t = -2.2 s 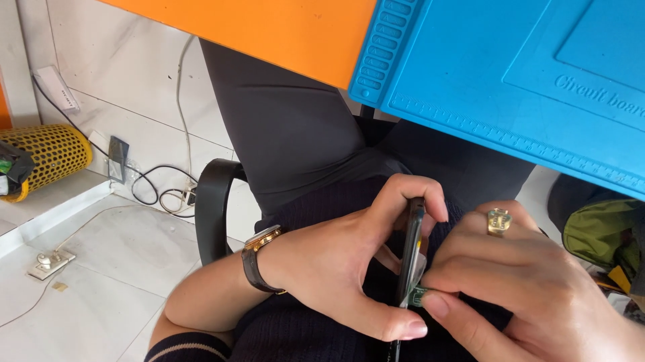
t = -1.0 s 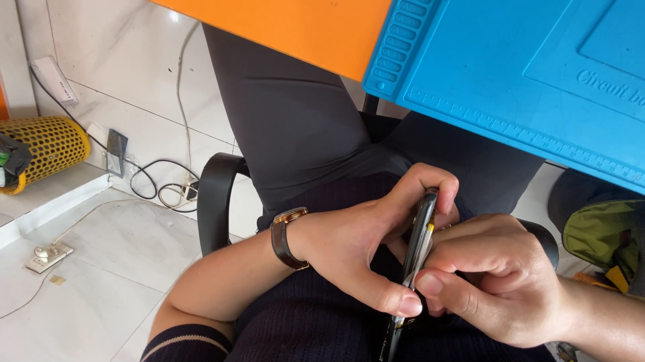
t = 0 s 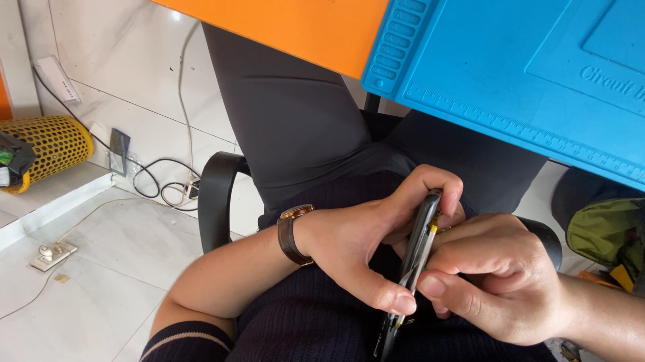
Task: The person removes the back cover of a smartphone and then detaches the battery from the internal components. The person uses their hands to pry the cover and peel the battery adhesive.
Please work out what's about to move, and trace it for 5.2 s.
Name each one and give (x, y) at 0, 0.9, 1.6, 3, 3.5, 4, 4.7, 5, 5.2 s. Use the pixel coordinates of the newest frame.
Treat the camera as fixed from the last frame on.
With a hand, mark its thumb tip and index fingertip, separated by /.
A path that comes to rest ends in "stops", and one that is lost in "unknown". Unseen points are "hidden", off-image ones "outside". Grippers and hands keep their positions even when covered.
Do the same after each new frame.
black smartphone: (409, 269) (408, 272) (409, 277) (410, 280) stops
phone battery with yellow edges and green tab: (418, 271) (422, 274) (424, 279) (429, 281) (431, 282) (432, 285) stops
left hand: (413, 307)/(448, 219) (414, 308)/(450, 222) (415, 313)/(452, 229) (416, 315)/(456, 236) (414, 314)/(457, 237) (414, 318)/(459, 238) stops
right hand: (424, 277)/(442, 311) (431, 286)/(443, 313) (438, 293)/(447, 319) (442, 300)/(451, 316) (443, 303)/(452, 316) (444, 306)/(453, 319) (447, 311)/(456, 322) (450, 311)/(457, 319) (451, 310)/(461, 319)

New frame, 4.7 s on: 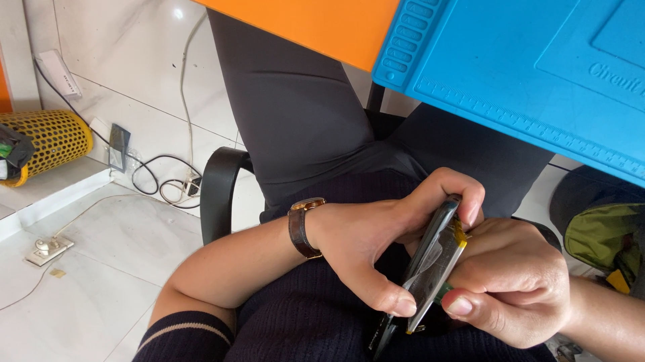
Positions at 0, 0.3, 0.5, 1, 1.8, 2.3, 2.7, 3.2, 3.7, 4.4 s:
black smartphone: (413, 274) (414, 272) (414, 271) (414, 272) (410, 259) (403, 253) (411, 263) (432, 284) (453, 244) (390, 210)
phone battery with yellow edges and green tab: (437, 277) (440, 277) (440, 277) (442, 277) (450, 273) (421, 242) (420, 253) (448, 283) (496, 259) (401, 246)
left hand: (416, 309)/(462, 230) (418, 309)/(464, 231) (418, 308)/(464, 230) (417, 307)/(464, 228) (404, 290)/(474, 201) (420, 251)/(480, 201) (423, 217)/(462, 279) (464, 206)/(482, 317) (389, 183)/(514, 159) (340, 225)/(422, 148)
right hand: (451, 299)/(458, 312) (454, 299)/(460, 310) (455, 298)/(463, 310) (459, 300)/(473, 309) (470, 301)/(479, 311) (443, 250)/(459, 239) (453, 238)/(438, 233) (497, 252)/(470, 267) (575, 224)/(575, 212) (442, 231)/(442, 228)

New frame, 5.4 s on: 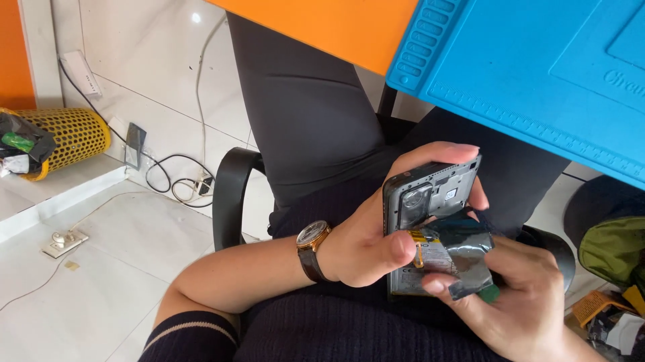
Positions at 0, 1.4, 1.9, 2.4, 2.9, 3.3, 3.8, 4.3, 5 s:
black smartphone: (428, 213) (434, 208) (436, 209) (436, 202) (437, 202) (438, 201) (438, 199) (439, 201) (435, 205)
phone battery with yellow edges and green tab: (441, 261) (440, 259) (440, 260) (448, 257) (450, 258) (452, 258) (452, 259) (455, 261) (448, 260)
left hand: (403, 238)/(467, 152) (399, 218)/(474, 152) (402, 223)/(475, 157) (416, 216)/(477, 146) (417, 210)/(480, 147) (415, 208)/(483, 147) (416, 206)/(479, 144) (416, 223)/(472, 143) (404, 232)/(460, 152)
right hand: (432, 277)/(459, 274) (453, 264)/(456, 267) (455, 264)/(450, 259) (427, 272)/(432, 256) (429, 273)/(433, 279) (430, 271)/(435, 286) (424, 287)/(429, 252) (425, 278)/(424, 238) (433, 276)/(439, 281)

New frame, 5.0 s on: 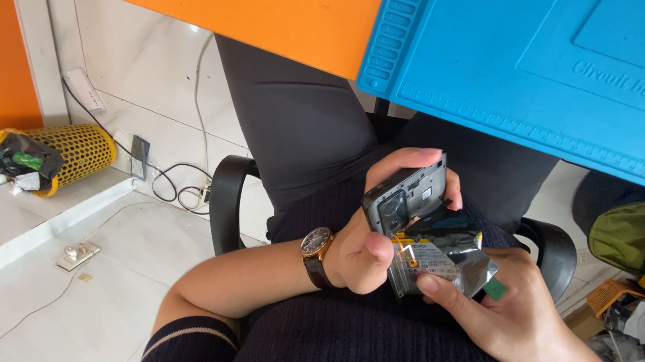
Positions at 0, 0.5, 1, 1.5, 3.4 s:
black smartphone: (408, 213) (418, 211) (411, 211) (421, 210) (449, 197)
phone battery with yellow edges and green tab: (435, 263) (435, 266) (435, 268) (439, 269) outside
left hand: (376, 242)/(433, 158) (388, 244)/(446, 159) (386, 246)/(440, 161) (401, 242)/(451, 162) (337, 202)/(424, 70)
right hand: (423, 279)/(430, 283) (433, 246)/(456, 265) (439, 250)/(476, 282) (429, 247)/(463, 276) (565, 307)/outside

